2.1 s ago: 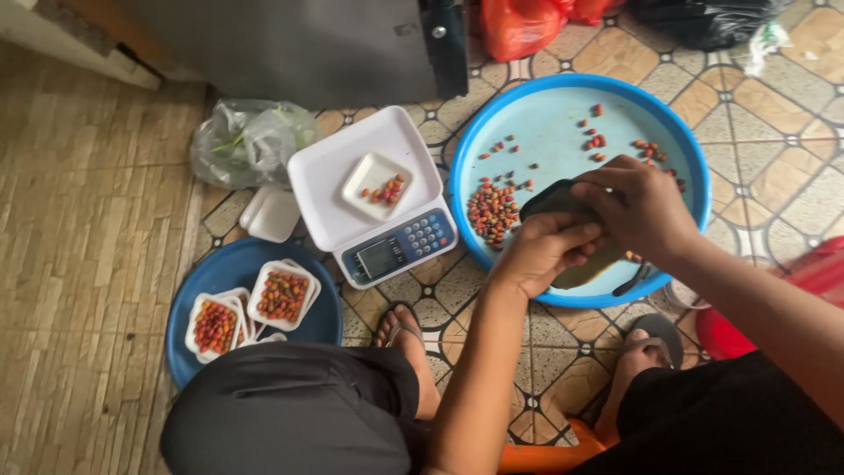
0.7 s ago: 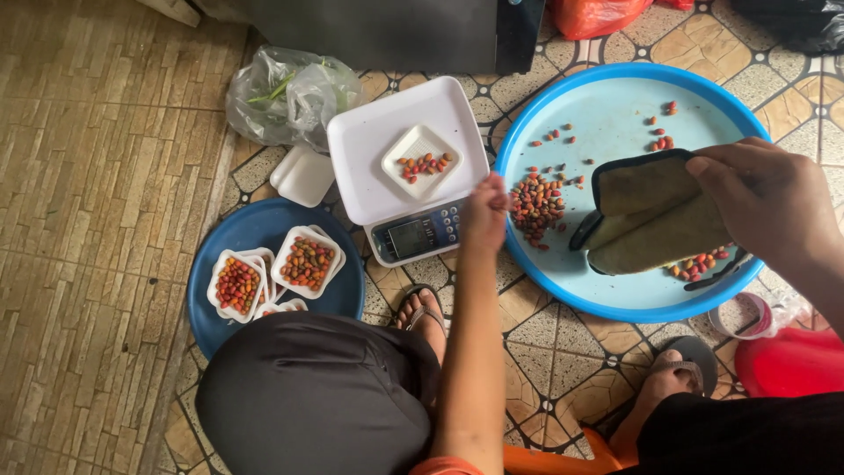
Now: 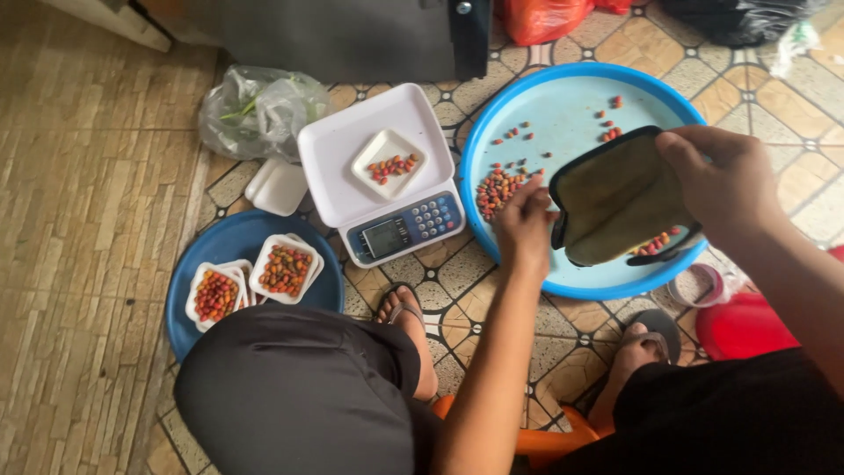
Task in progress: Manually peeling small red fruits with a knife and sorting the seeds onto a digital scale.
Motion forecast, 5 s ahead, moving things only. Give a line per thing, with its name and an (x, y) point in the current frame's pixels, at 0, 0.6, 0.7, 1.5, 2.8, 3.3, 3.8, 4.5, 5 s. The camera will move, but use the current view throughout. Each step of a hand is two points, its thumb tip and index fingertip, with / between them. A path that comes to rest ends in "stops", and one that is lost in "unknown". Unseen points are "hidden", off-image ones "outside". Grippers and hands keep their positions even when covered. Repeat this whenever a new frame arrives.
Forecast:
dark olive cloth with black trim: (620, 198) (600, 240) (601, 247) (606, 238) (600, 239) (599, 238) (600, 241) (599, 240) (588, 237)
left hand: (541, 191)/(541, 175) (602, 223)/(600, 208) (611, 223)/(606, 209) (606, 223)/(607, 226) (600, 219)/(603, 221) (611, 215)/(609, 211) (604, 215)/(603, 213) (413, 196)/(419, 198) (450, 193)/(449, 196)
right hand: (668, 138)/(659, 143) (633, 204)/(624, 198) (627, 212)/(625, 201) (617, 227)/(620, 212) (622, 215)/(619, 210) (617, 214)/(612, 207) (622, 209)/(619, 204) (633, 195)/(635, 200) (621, 192)/(624, 195)

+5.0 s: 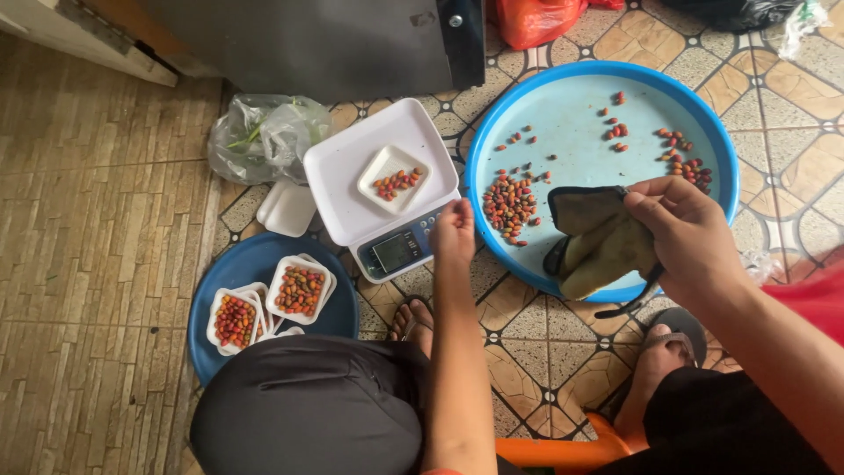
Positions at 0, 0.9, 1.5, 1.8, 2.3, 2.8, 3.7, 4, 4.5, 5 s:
dark olive cloth with black trim: (600, 241) (605, 226) (590, 215) (572, 219) (585, 207) (601, 225) (591, 225) (599, 233) (603, 239) (591, 239)
left hand: (458, 203)/(457, 205) (574, 214)/(582, 203) (593, 203)/(607, 196) (577, 213)/(586, 215) (592, 212)/(606, 209) (593, 212)/(599, 206) (601, 208)/(593, 202) (611, 212)/(604, 208) (602, 214)/(601, 204) (596, 206)/(595, 199)
right hand: (631, 194)/(633, 197) (630, 185)/(627, 181) (598, 206)/(600, 193) (585, 218)/(585, 207) (603, 201)/(601, 195) (606, 199)/(597, 195) (601, 202)/(601, 202) (599, 201)/(598, 203) (607, 196)/(604, 199) (586, 194)/(588, 191)

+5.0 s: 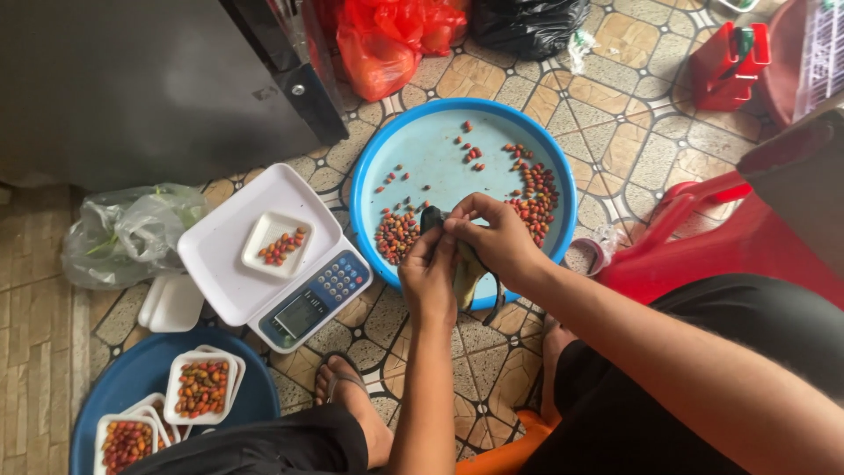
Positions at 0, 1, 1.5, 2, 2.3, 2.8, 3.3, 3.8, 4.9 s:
dark olive cloth with black trim: (462, 260) (454, 258) (444, 252) (436, 252) (455, 254) (444, 269) (436, 264) (435, 257) (426, 259)
left hand: (456, 231)/(454, 225) (419, 238)/(427, 218) (414, 243)/(423, 229) (431, 238)/(435, 238) (441, 237)/(441, 232) (397, 236)/(397, 232) (300, 272)/(301, 267) (378, 235)/(388, 222) (421, 231)/(424, 231)
right hand: (446, 222)/(447, 219) (424, 236)/(418, 228) (422, 243)/(419, 234) (440, 237)/(435, 228) (448, 222)/(446, 218) (435, 234)/(440, 238) (440, 223)/(445, 224) (432, 215)/(440, 210) (419, 229)/(419, 220)

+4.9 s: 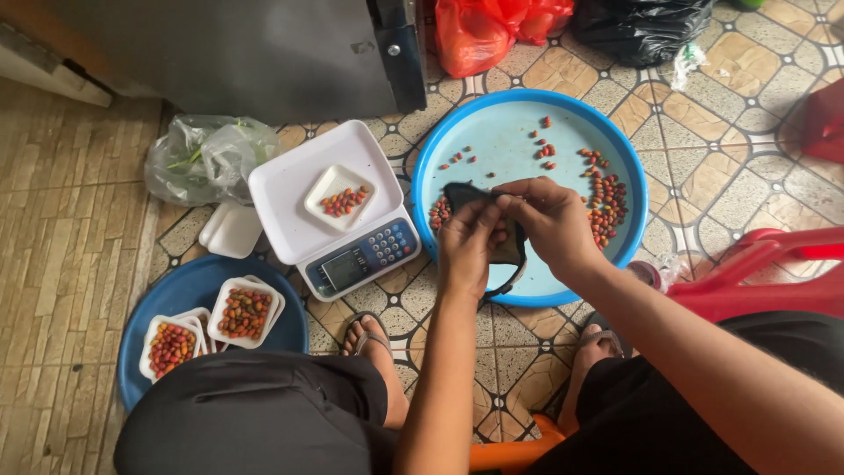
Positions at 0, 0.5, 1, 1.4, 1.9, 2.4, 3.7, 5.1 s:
dark olive cloth with black trim: (496, 231) (489, 218) (497, 226) (507, 223) (499, 223) (498, 226) (513, 223) (527, 191)
left hand: (496, 203)/(498, 203) (490, 207)/(494, 212) (490, 203)/(496, 208) (496, 205)/(497, 196) (486, 198)/(486, 186) (488, 202)/(490, 196) (494, 200)/(495, 200) (427, 234)/(419, 225)
right hand: (499, 199)/(499, 190) (494, 206)/(490, 193) (495, 202)/(492, 189) (512, 184)/(509, 182) (495, 197)/(495, 190) (496, 199)/(495, 190) (503, 195)/(502, 190) (573, 136)/(581, 140)

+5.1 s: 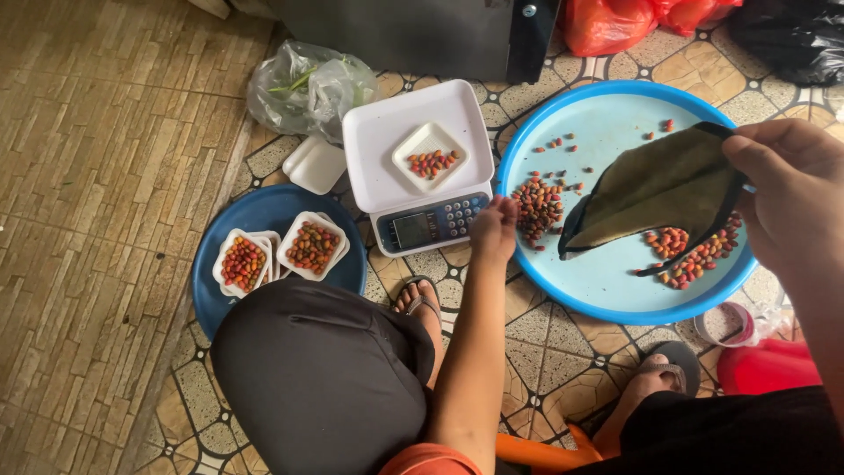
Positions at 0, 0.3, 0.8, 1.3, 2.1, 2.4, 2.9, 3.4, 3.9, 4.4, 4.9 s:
dark olive cloth with black trim: (649, 189) (654, 188) (630, 203) (619, 208) (609, 208) (608, 218) (611, 212) (608, 212) (606, 211) (611, 222) (612, 219)
left hand: (506, 211)/(498, 199) (541, 182)/(551, 176) (576, 188)/(592, 163) (604, 189)/(607, 163) (616, 197)/(612, 171) (612, 193)/(607, 169) (619, 196)/(613, 172) (611, 198)/(605, 174) (606, 196)/(604, 175) (605, 183)/(608, 167) (606, 182)/(603, 162)
right hand: (730, 138)/(740, 145) (710, 145)/(715, 147) (666, 160)/(664, 156) (643, 177)/(638, 172) (638, 179)/(632, 170) (629, 192)/(631, 183) (641, 182)/(635, 177) (634, 180)/(631, 175) stops

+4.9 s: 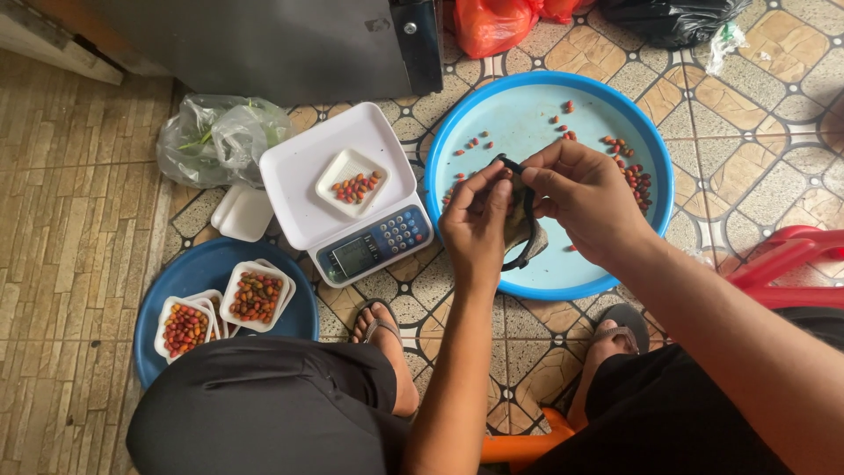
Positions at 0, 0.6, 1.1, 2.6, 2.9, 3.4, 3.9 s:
left hand: (503, 183)/(498, 164) (504, 186)/(503, 175) (513, 188)/(512, 177) (525, 190)/(519, 167) (521, 189)/(514, 171) (504, 186)/(498, 167) (516, 192)/(507, 174)

